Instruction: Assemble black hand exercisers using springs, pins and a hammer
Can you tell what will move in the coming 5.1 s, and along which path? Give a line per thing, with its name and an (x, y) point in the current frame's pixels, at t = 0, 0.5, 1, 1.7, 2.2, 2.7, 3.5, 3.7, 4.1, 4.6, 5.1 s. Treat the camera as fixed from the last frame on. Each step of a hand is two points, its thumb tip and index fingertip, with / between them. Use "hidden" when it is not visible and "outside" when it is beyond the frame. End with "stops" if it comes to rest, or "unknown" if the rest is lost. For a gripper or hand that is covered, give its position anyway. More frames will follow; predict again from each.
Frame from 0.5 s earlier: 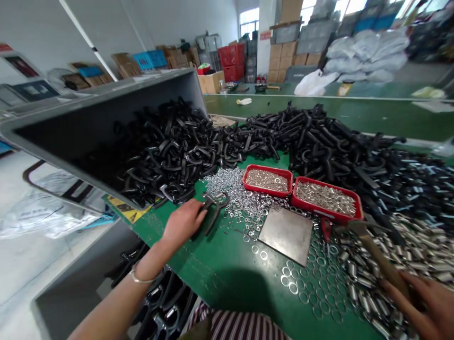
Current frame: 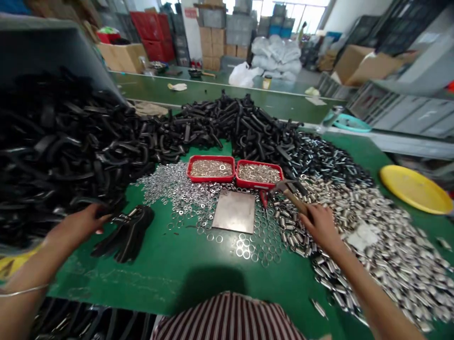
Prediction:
wooden-handled hammer: (303, 208) (308, 226) stops
red-handled screwdriver: (265, 203) (265, 203) (255, 241) (250, 241) (253, 238) stops
black T-shaped exerciser handle: hidden (85, 198) (180, 213) (208, 212) (243, 202) (236, 202) (241, 205) (237, 200) (238, 204) (229, 204) (224, 197)
silver coil spring: hidden hidden hidden (245, 224) (270, 203) (252, 205) (260, 203) (266, 201) (250, 200) (232, 182) (224, 178)
right hand: (302, 213)/(302, 205) (284, 241)/(285, 241) (273, 226)/(272, 219) (253, 215)/(253, 219) (270, 205)/(270, 209) (257, 200)/(258, 205) (262, 203)/(260, 201) (265, 202)/(264, 199) (253, 199)/(253, 197) (246, 208)/(247, 209) (222, 238)/(222, 240)

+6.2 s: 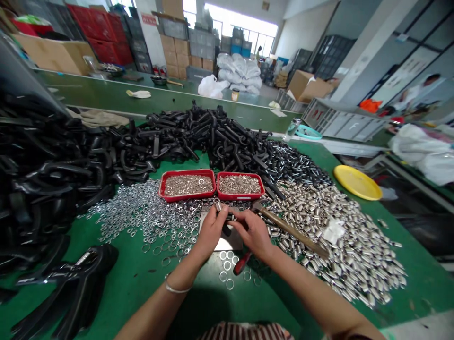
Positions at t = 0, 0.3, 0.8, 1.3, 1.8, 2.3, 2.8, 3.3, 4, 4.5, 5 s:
black T-shaped exerciser handle: (226, 226) (218, 225) (217, 225) (223, 229) (225, 232) (218, 214) (219, 216) (225, 220) (218, 223) (214, 225) (214, 225)
silver coil spring: (219, 206) (208, 201) (209, 203) (214, 204) (221, 204) (221, 205) (223, 206) (219, 205) (224, 212) (228, 217) (228, 217)
adjusting screw with black knob: hidden hidden (288, 177) (246, 218) (238, 220) (230, 216) (230, 216) (229, 219) hidden hidden hidden
left hand: (227, 208)/(230, 210) (219, 202)/(221, 207) (218, 201)/(220, 207) (223, 204)/(225, 210) (229, 208)/(230, 213) (225, 208)/(222, 215) (227, 210)/(225, 215) (224, 208)/(226, 212) (232, 221)/(230, 220) (232, 184)/(232, 187) (229, 180)/(230, 179)
right hand: (231, 224)/(229, 218) (270, 202)/(266, 197) (288, 177)/(288, 174) (250, 223)/(249, 217) (244, 226)/(241, 220) (230, 215)/(233, 225) (232, 218)/(229, 240) (228, 225)/(231, 231) (243, 226)/(242, 229) (271, 225)/(266, 223) (275, 220)/(275, 217)

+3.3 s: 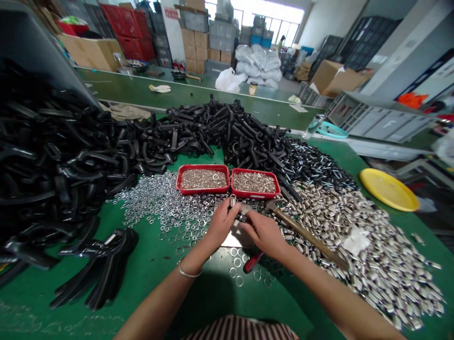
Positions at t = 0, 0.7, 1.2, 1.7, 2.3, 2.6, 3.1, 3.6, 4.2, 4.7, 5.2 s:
wooden-handled hammer: (304, 233) (304, 233) (304, 233) (303, 232) (304, 233) (303, 235) (298, 220) (281, 222) (276, 231) (282, 240) (282, 240)
black T-shaped exerciser handle: (238, 217) (230, 220) (226, 221) (226, 221) (226, 221) (226, 221) (230, 221) (230, 221) (227, 223) (244, 226) (251, 237)
silver coil spring: (233, 201) (237, 209) (240, 215) (240, 215) (240, 215) (240, 215) (241, 214) (241, 215) (240, 216) (261, 217) (258, 219)
left hand: (239, 205)/(240, 209) (245, 218)/(243, 217) (246, 181)/(246, 184) (243, 177)/(244, 176) (320, 241)/(322, 241) (277, 236)/(281, 234) (234, 210)/(233, 213) (240, 232)/(234, 201) (241, 226)/(229, 205) (251, 207)/(250, 188) (259, 155)/(253, 149)
right hand: (242, 223)/(244, 229) (257, 226)/(255, 228) (286, 227)/(280, 225) (290, 222)/(289, 219) (293, 222)/(288, 223) (287, 221)/(290, 222) (289, 220)/(290, 219) (274, 220)/(268, 209) (267, 213)/(261, 209) (264, 221)/(260, 216) unknown

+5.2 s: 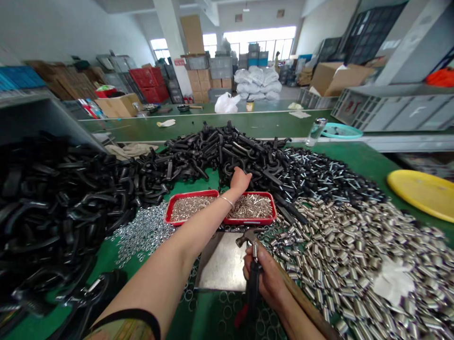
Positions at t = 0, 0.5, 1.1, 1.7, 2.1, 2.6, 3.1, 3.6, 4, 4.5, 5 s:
black T-shaped exerciser handle: (240, 279) (251, 291) (238, 309) (236, 335) (218, 289) (220, 274) stops
black hooked exerciser handle: hidden (227, 200) (211, 293) (222, 307) (210, 275) (212, 257) (212, 257) (212, 257) (212, 257) (219, 253) (221, 249)
silver coil spring: (248, 254) (248, 254) (233, 265) (244, 285) (232, 259) (233, 252) stops
left hand: (250, 175)/(243, 169) (231, 201)/(228, 189) (223, 268)/(227, 273) (238, 326)/(228, 288) (229, 284)/(220, 263) (233, 205)/(235, 207) (230, 204)/(233, 205) (215, 207)/(216, 208) (198, 238)/(200, 242) (219, 253)/(216, 259) (221, 252)/(219, 256)

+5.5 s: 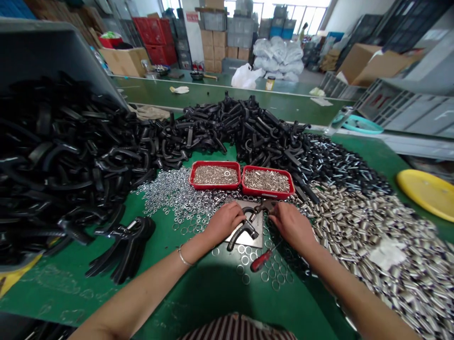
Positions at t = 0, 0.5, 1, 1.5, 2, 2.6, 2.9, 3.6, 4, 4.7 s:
wooden-handled hammer: (294, 240) (291, 229) (294, 237) (309, 230) (331, 242) stops
red-handled screwdriver: (265, 257) (265, 257) (265, 257) (265, 257) (261, 259) (285, 207) (260, 201) stops
black hooked exerciser handle: (244, 212) (250, 214) (247, 215) (247, 213) (261, 226) (251, 227) stops
silver coil spring: (252, 217) hidden hidden hidden hidden (242, 208) stops
left hand: (247, 216)/(244, 219) (251, 217)/(247, 220) (251, 231)/(249, 210) (248, 227)/(246, 203) (250, 231)/(245, 213) (242, 227)/(241, 212) stops
right hand: (270, 217)/(272, 212) (282, 224)/(281, 220) (281, 230)/(279, 227) (296, 219)/(294, 216) (274, 255)/(259, 247) (279, 216)/(282, 209) (260, 201)/(263, 202) (254, 203)/(257, 202) (249, 206)/(252, 203) (254, 204)/(257, 203)

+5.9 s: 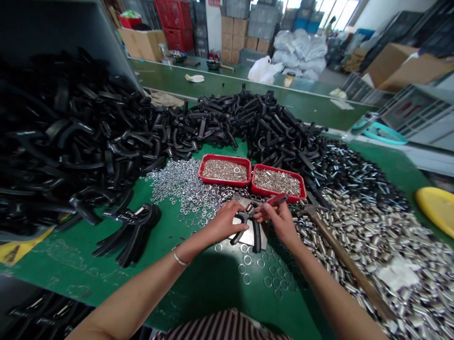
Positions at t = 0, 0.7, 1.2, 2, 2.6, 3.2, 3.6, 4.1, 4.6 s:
red-handled screwdriver: (272, 202) (254, 201) (282, 219) hidden hidden (289, 221) stops
left hand: (247, 228)/(247, 212) (248, 227)/(247, 212) (227, 176)/(229, 177) (217, 165)/(217, 166) (239, 207)/(237, 206) (251, 216)/(249, 216) (251, 216)/(248, 217) (240, 208)/(245, 206) (220, 170)/(221, 171)
right hand: (268, 204)/(269, 204) (248, 209)/(251, 207) (284, 214)/(285, 213) (233, 171)/(232, 172) (262, 197)/(260, 199) (259, 216)/(258, 221) (257, 217)/(256, 219) (253, 217)/(252, 218) (297, 225)/(295, 215)

